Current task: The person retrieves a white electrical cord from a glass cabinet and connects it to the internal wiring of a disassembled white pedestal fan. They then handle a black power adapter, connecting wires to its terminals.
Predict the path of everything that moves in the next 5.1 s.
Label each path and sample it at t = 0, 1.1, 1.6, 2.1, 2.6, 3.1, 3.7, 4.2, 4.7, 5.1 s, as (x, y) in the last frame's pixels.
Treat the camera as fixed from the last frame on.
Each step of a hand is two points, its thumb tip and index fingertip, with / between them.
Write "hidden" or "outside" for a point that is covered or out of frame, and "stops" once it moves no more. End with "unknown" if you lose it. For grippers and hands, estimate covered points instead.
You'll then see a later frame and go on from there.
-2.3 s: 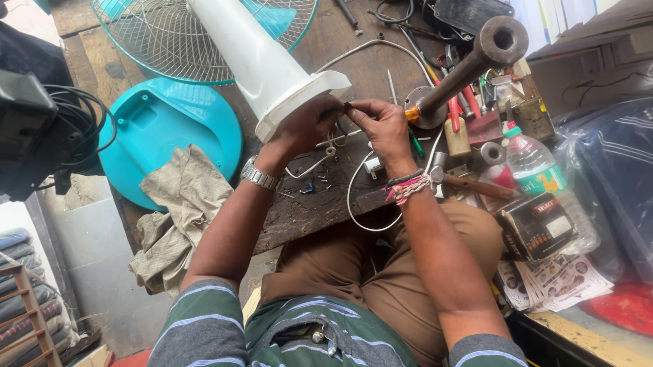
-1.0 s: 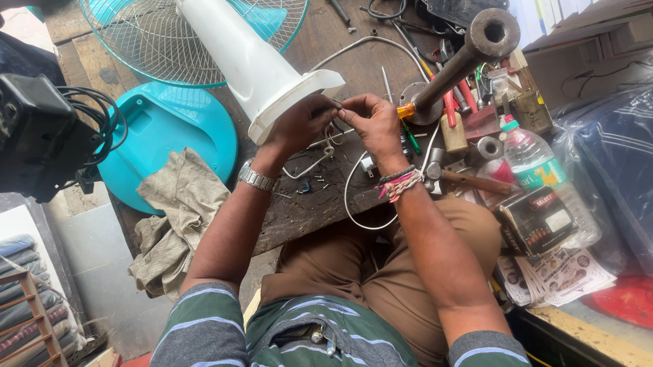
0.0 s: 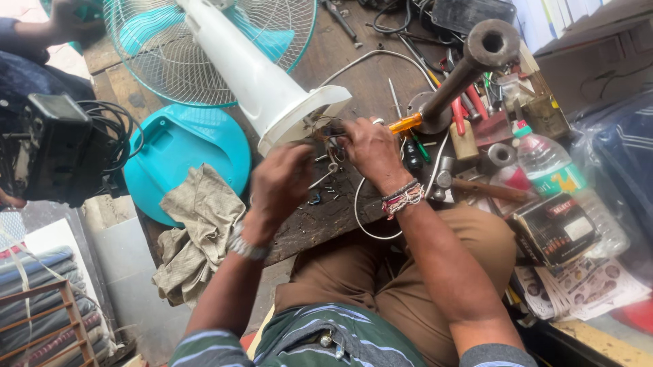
black metal pedal housing: (55, 138) (88, 92) (138, 133) (298, 174) (408, 155) (398, 169) (334, 124) stops
black plate with red tape and cords: (90, 163) (90, 163) (187, 151) (191, 155) (195, 159) (195, 159) (195, 159) (195, 150) (98, 143) (241, 124)
left hand: (310, 159)/(309, 154) (92, 105)/(72, 89) (152, 94)/(126, 54) (294, 134)/(279, 112) (374, 118)/(366, 108) (370, 124)/(390, 132) (260, 154)/(230, 125) (229, 165)/(213, 116) (119, 159)/(70, 130) (234, 118)/(255, 86)
right hand: (341, 141)/(343, 124) (407, 158)/(415, 139) (405, 157)/(412, 139) (392, 176)/(393, 148) (423, 133)/(416, 121) (425, 127)/(420, 126) (429, 114)/(442, 97) (421, 123)/(436, 97) (417, 125)/(428, 103) (427, 117)/(413, 104)

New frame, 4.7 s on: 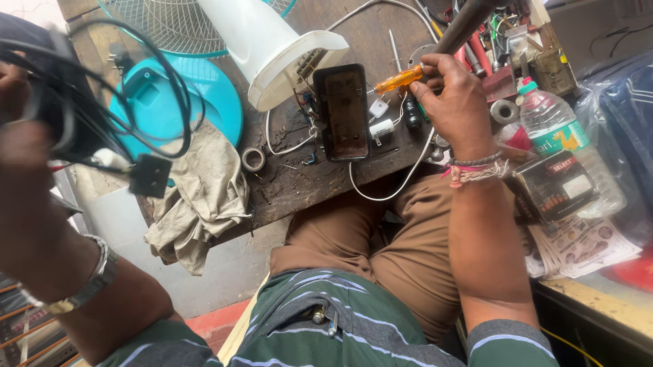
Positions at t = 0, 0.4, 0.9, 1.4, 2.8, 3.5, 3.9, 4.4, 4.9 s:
black plate with red tape and cords: (46, 107) (207, 83) (354, 104) (366, 105) (369, 99) (361, 102) (369, 91) stops
left hand: (71, 125)/(8, 92) (197, 76)/(223, 38) (319, 71)/(353, 57) (335, 71)/(351, 62) (340, 70)/(354, 55) (326, 74)/(357, 51) (327, 69)/(360, 54) (316, 69)/(350, 58) (315, 65)/(348, 54)
right hand: (411, 85)/(425, 58) (421, 73)/(407, 59) (430, 65)/(455, 38) (390, 96)/(395, 76) (422, 78)/(422, 61) (387, 95)/(391, 82) (398, 76)/(397, 72) (407, 93)/(408, 80) (404, 80)/(411, 73)

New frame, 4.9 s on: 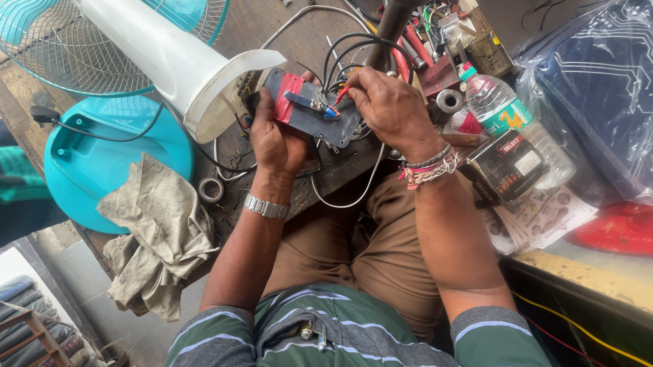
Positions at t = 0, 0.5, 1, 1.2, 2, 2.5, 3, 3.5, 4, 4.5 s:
black plate with red tape and cords: (311, 108) (319, 60) (326, 51) (326, 52) (313, 100) (344, 130) (336, 112) (338, 115) stops
left hand: (258, 90)/(290, 72) (367, 152)/(362, 125) (367, 153)/(375, 121) (367, 153)/(374, 120) (331, 132)/(341, 118) (279, 121)/(325, 106) (307, 139)/(298, 105) (329, 132)/(309, 99) (332, 137)/(311, 102) (338, 145)/(314, 107)
right hand: (348, 91)/(353, 84) (365, 71)/(363, 71) (369, 68)/(366, 66) (368, 70)/(365, 67) (371, 81)/(356, 80) (377, 93)/(368, 96) (384, 65)/(384, 58) (371, 99)/(341, 104) (360, 102)/(343, 96) (345, 131)/(341, 111)

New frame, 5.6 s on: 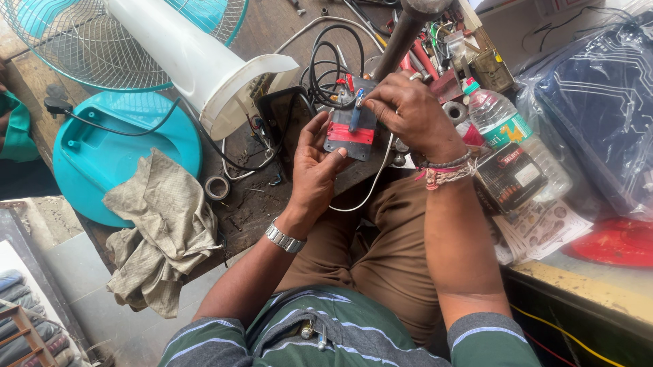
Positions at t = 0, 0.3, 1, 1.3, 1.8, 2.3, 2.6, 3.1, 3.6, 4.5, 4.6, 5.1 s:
left hand: (344, 150)/(327, 113) (340, 145)/(323, 110) (342, 147)/(327, 111) (342, 148)/(326, 112) (344, 152)/(326, 115) (344, 152)/(325, 115) (343, 152)/(327, 115) (347, 148)/(338, 128) (344, 139)/(333, 134) (348, 147)/(334, 131) (351, 151)/(334, 131) (351, 152)/(340, 137)
right hand: (366, 105)/(369, 99) (363, 122)/(364, 111) (356, 118)/(359, 110) (359, 112)/(362, 107) (370, 136)/(354, 131) (367, 137)/(353, 130) (383, 110)/(380, 104) (373, 105)/(376, 92) stops

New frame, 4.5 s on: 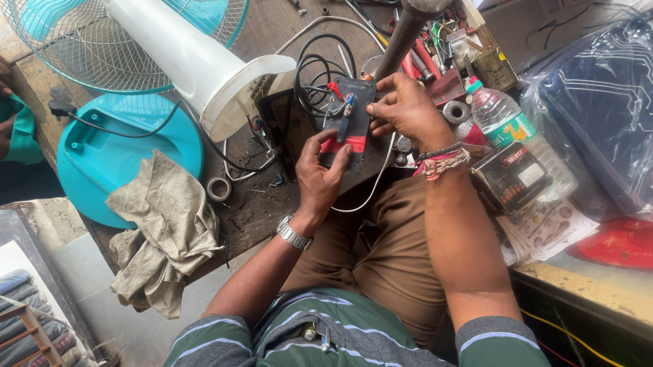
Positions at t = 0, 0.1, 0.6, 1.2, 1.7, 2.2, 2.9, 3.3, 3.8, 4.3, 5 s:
black plate with red tape and cords: (348, 121) (347, 121) (348, 120) (348, 120) (347, 120) (352, 125) (366, 152) (350, 164) stops
left hand: (348, 147)/(334, 130) (350, 150)/(334, 130) (351, 152)/(340, 137) (350, 151)/(344, 139) (351, 152)/(347, 141) (348, 151)/(337, 137) (358, 187)/(353, 155) (332, 192)/(330, 165) stops
right hand: (369, 105)/(377, 89) (370, 105)/(376, 88) (370, 105)/(377, 89) (371, 107)/(376, 90) (370, 104)/(376, 88) (372, 106)/(377, 93) (391, 107)/(396, 87) (389, 102)/(385, 79) (387, 78)/(392, 60) (381, 77)/(380, 57) (381, 86)/(392, 59)

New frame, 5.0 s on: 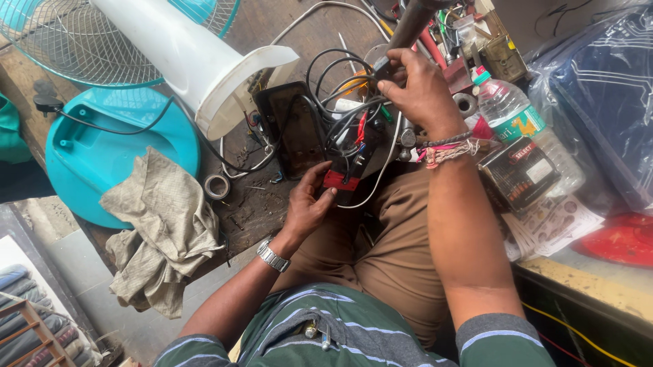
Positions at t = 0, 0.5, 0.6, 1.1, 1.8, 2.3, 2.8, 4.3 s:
black metal pedal housing: (293, 129) (293, 129) (293, 129) (283, 131) (288, 132) (243, 149) (324, 132) (285, 222)
black plate with red tape and cords: (351, 158) (352, 157) (360, 151) (347, 127) (384, 127) (376, 144) (373, 164) (350, 152)
left hand: (335, 189)/(330, 161) (341, 186)/(334, 157) (349, 180)/(340, 151) (333, 171)/(312, 147) (300, 162)/(285, 142) (160, 156)/(146, 127) (253, 125)/(254, 106) (286, 196)/(271, 156)
right hand: (379, 82)/(391, 54) (362, 142)/(350, 75) (363, 131)/(359, 74) (419, 37)/(416, 41) (415, 36)/(410, 37) (395, 75)/(383, 41) (382, 123)/(369, 59) (340, 114)/(335, 46)

